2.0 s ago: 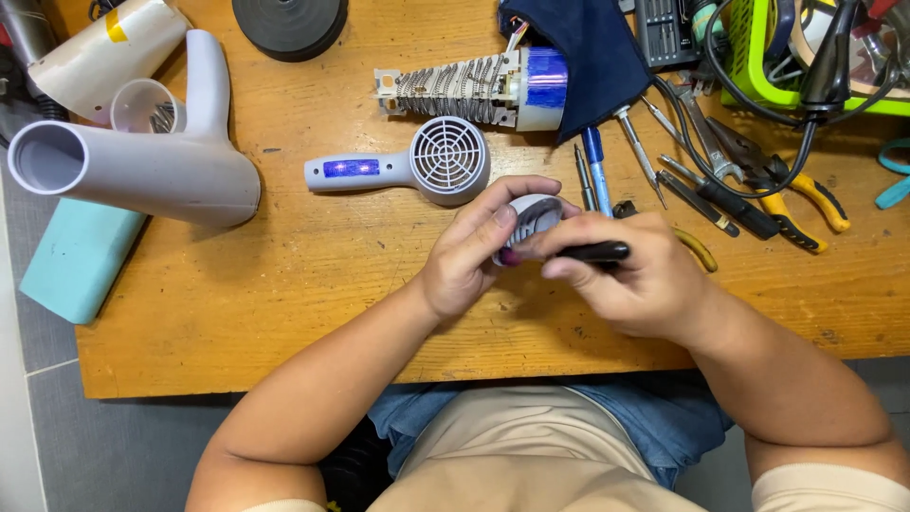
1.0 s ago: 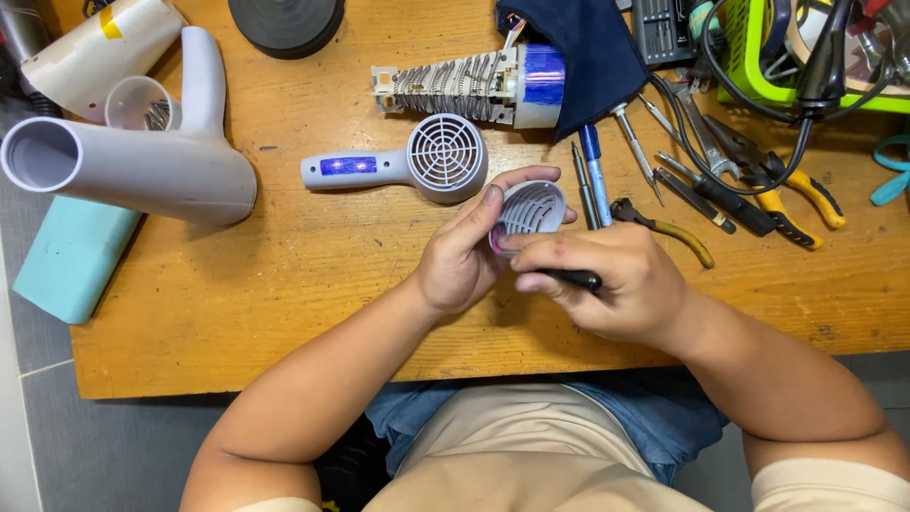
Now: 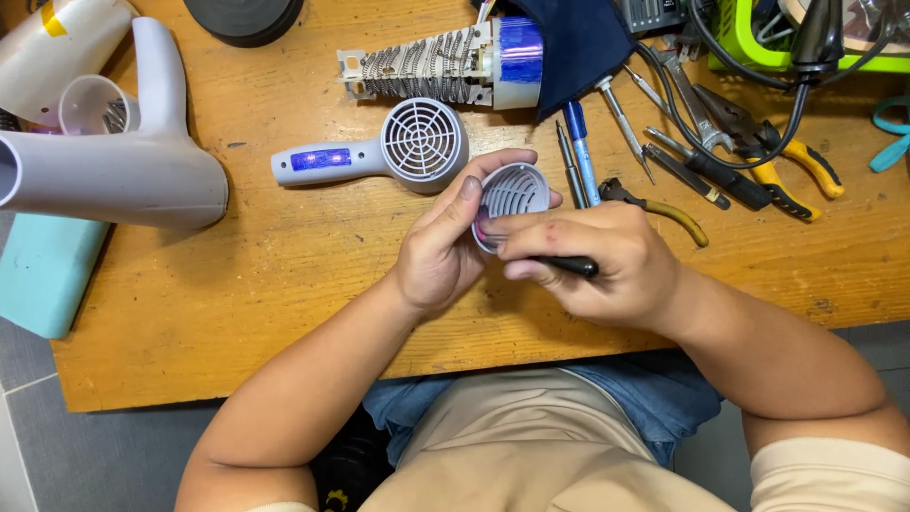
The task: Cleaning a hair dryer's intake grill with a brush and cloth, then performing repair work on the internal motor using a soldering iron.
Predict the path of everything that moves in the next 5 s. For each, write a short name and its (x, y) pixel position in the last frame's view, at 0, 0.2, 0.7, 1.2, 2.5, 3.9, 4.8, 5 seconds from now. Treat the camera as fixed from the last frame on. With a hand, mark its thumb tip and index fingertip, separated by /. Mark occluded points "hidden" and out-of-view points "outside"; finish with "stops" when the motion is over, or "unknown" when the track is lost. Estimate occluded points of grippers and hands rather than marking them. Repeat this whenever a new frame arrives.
black-handled brush with pink bristles: (540, 252) (561, 219) (563, 227) (561, 207) (585, 205) (574, 211) (557, 244) (569, 215)
left hand: (470, 180)/(527, 150) (466, 185)/(514, 149) (464, 184)/(515, 140) (465, 162)/(516, 167) (491, 186)/(535, 140) (478, 180)/(538, 161) (479, 184)/(538, 175) (490, 194)/(541, 180)
right hand: (504, 262)/(495, 262) (537, 226)/(527, 224) (527, 237)/(526, 239) (534, 223)/(533, 203) (538, 205)/(537, 193) (545, 215)/(535, 207) (524, 269)/(516, 239) (542, 206)/(551, 210)

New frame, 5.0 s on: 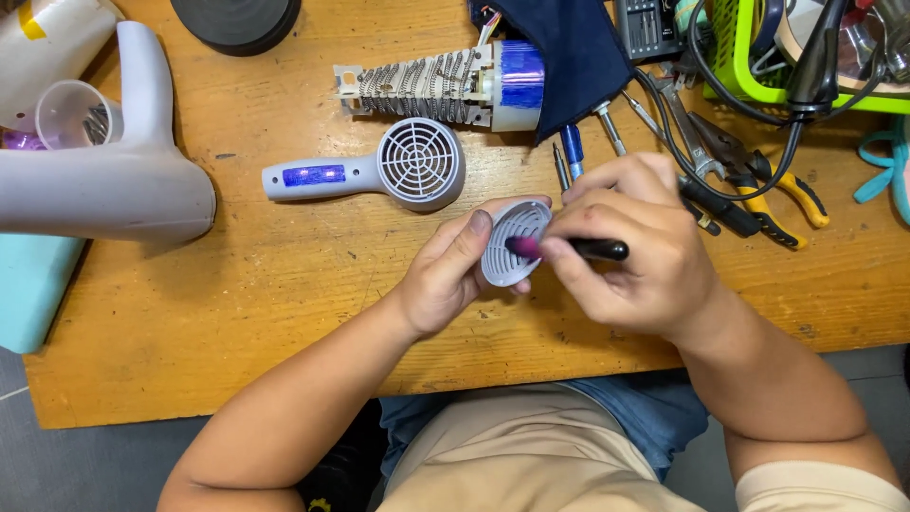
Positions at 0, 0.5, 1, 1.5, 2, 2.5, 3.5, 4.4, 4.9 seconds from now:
small round lavender slotted grill cap: (515, 242) (512, 219) (507, 207) (512, 220) (505, 210) (503, 202) (516, 256) stops
black-handled brush with pink bristles: (569, 247) (556, 264) (554, 260) (564, 270) (557, 259) (604, 238) (607, 224) (570, 223) (570, 223)
lavender hair dryer rear housing with grill and handle: (387, 168) (387, 168) (387, 168) (387, 168) (387, 168) (387, 168) (387, 168) (411, 185) (401, 133)
navy blue cloth: (573, 54) (573, 54) (573, 54) (573, 54) (573, 54) (573, 54) (573, 54) (533, 16) (670, 151)
left hand: (488, 220)/(538, 203) (485, 210)/(525, 177) (484, 214)/(517, 159) (488, 221)/(526, 173) (484, 223)/(511, 159) (508, 244)/(510, 157) (464, 258)/(464, 214) (407, 260)/(399, 219) (430, 225)/(423, 194)
right hand: (542, 238)/(550, 242) (522, 283)/(526, 264) (518, 275)/(521, 258) (528, 282)/(523, 265) (525, 270)/(526, 258) (570, 246)/(562, 228) (567, 223)/(575, 207) (560, 81)/outside (629, 134)/(687, 78)

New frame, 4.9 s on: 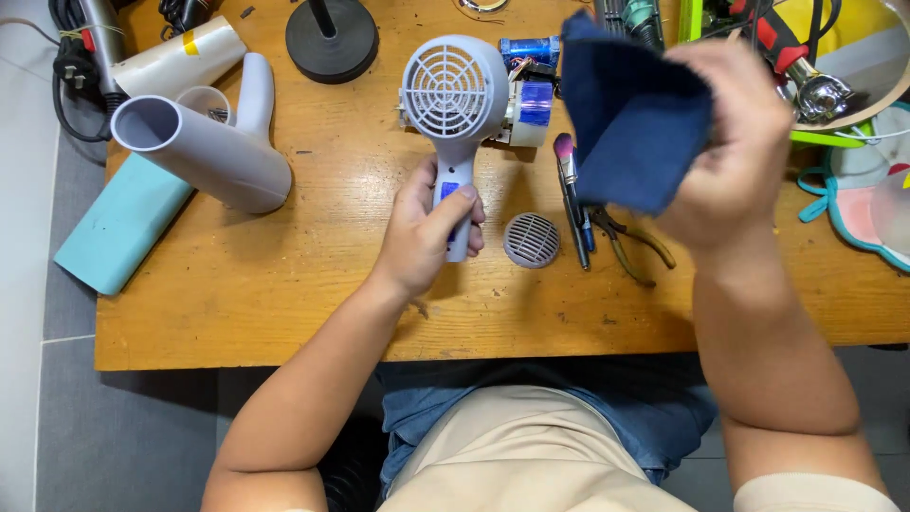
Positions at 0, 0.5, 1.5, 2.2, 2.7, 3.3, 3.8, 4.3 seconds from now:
lavender hair dryer rear housing with grill and handle: (455, 125) (484, 114) (529, 134) (572, 114) (582, 114) (609, 96) (600, 98) (484, 108)
navy blue cloth: (636, 117) (516, 216) (533, 221) (546, 204) (545, 200) (574, 192) (569, 160) (504, 195)
left hand: (470, 191)/(465, 173) (507, 189)/(498, 147) (628, 387)/(640, 366) (549, 276)/(531, 257) (496, 395)/(493, 415) (542, 422)/(569, 423) (559, 213)/(549, 154) (507, 177)/(518, 176)
right hand: (610, 106)/(643, 75) (538, 160)/(528, 137) (530, 178)/(526, 150) (557, 162)/(555, 145) (562, 160)/(568, 124) (569, 161)/(589, 123) (577, 159)/(572, 125) (572, 197)/(562, 132)

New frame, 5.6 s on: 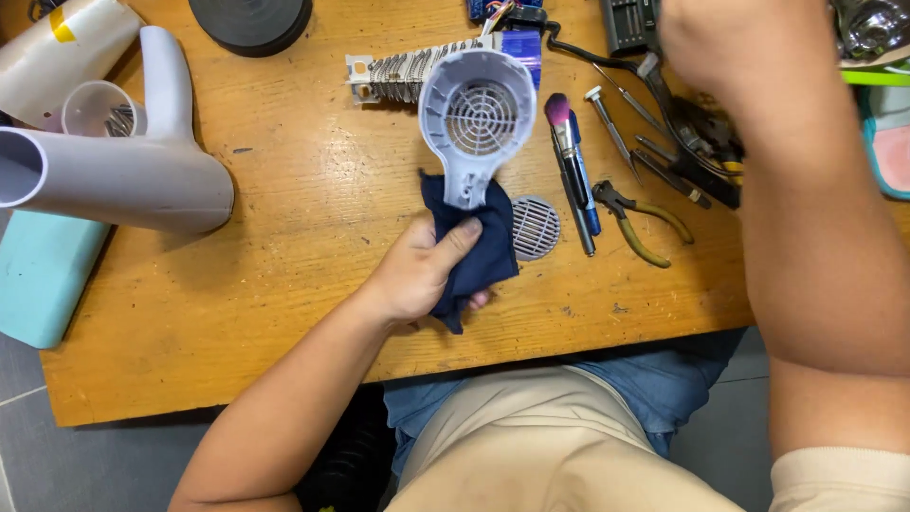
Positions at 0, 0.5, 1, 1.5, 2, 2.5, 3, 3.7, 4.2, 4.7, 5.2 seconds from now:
lavender hair dryer rear housing with grill and handle: (473, 139) (429, 138) (459, 142) (463, 150) (462, 150) (462, 151) (460, 149) (448, 138) (431, 132) stops
teal soldering iron wrapped in black cord: hidden (755, 163) (593, 233) (557, 228) (554, 230) (546, 224) (529, 221) (498, 205) (477, 132) (494, 128) (491, 128)
left hand: (479, 231)/(481, 256) (476, 207)/(485, 239) (496, 216)/(491, 239) (501, 213)/(506, 221) (500, 215)/(508, 215) (499, 216)/(507, 211) (495, 216)/(505, 207) (486, 209)/(493, 207) (482, 186)/(488, 204) (483, 188)/(492, 184) (483, 193)/(490, 179)

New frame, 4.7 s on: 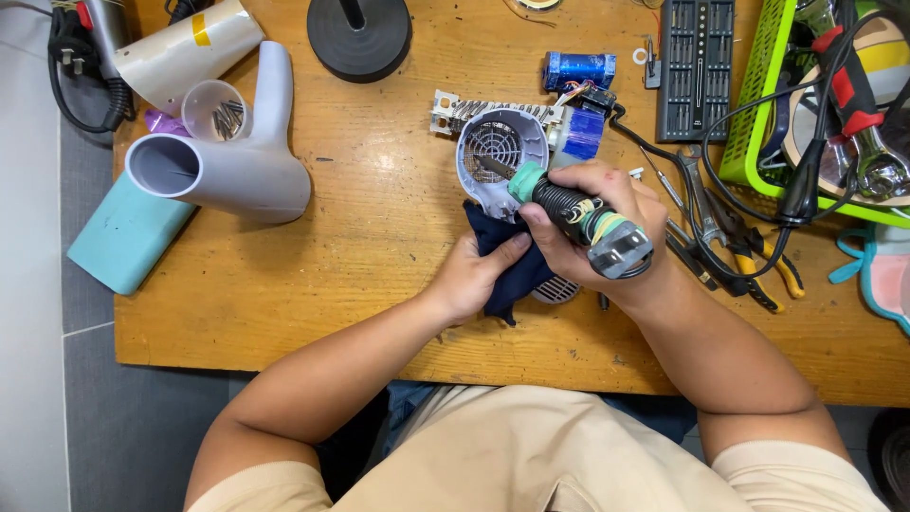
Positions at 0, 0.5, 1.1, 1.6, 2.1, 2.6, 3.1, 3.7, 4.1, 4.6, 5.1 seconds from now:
teal soldering iron wrapped in black cord: (560, 203) (558, 203) (556, 203) (558, 199) (563, 194) (564, 197) (566, 200) (580, 202) (575, 205) (569, 203) (582, 188)
right hand: (530, 206)/(556, 175) (531, 201)/(556, 174) (527, 202)/(554, 174) (529, 201)/(557, 172) (534, 197)/(562, 170) (534, 196)/(562, 170) (539, 197)/(563, 172) (558, 196)/(581, 173) (551, 200)/(578, 175) (537, 211)/(566, 177) (555, 185)/(584, 156)

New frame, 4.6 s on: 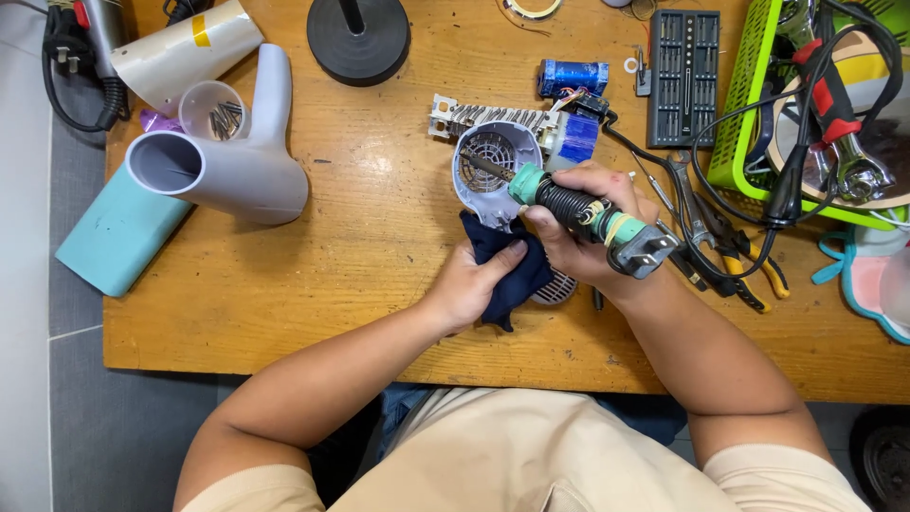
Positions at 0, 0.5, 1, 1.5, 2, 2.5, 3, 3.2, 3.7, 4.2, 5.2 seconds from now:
teal soldering iron wrapped in black cord: (567, 203) (579, 190) (589, 179) (602, 167) (603, 165) (610, 164) (611, 169) (615, 171) (600, 178) (603, 170) (622, 153)
left hand: (524, 240)/(531, 233) (524, 242)/(530, 233) (524, 241)/(530, 240) (523, 243)/(526, 249) (522, 243)/(525, 248) (522, 245)/(527, 247) (526, 243)/(529, 250) (525, 245)/(529, 251) (525, 244)/(530, 247) (525, 248)/(530, 249) (526, 253)/(526, 264)
right hand: (536, 211)/(564, 178) (554, 186)/(581, 159) (564, 168)/(588, 149) (575, 161)/(593, 147) (576, 156)/(595, 142) (582, 153)/(601, 140) (588, 156)/(608, 144) (591, 158)/(613, 144) (576, 171)/(599, 153) (580, 158)/(596, 146) (593, 146)/(611, 135)

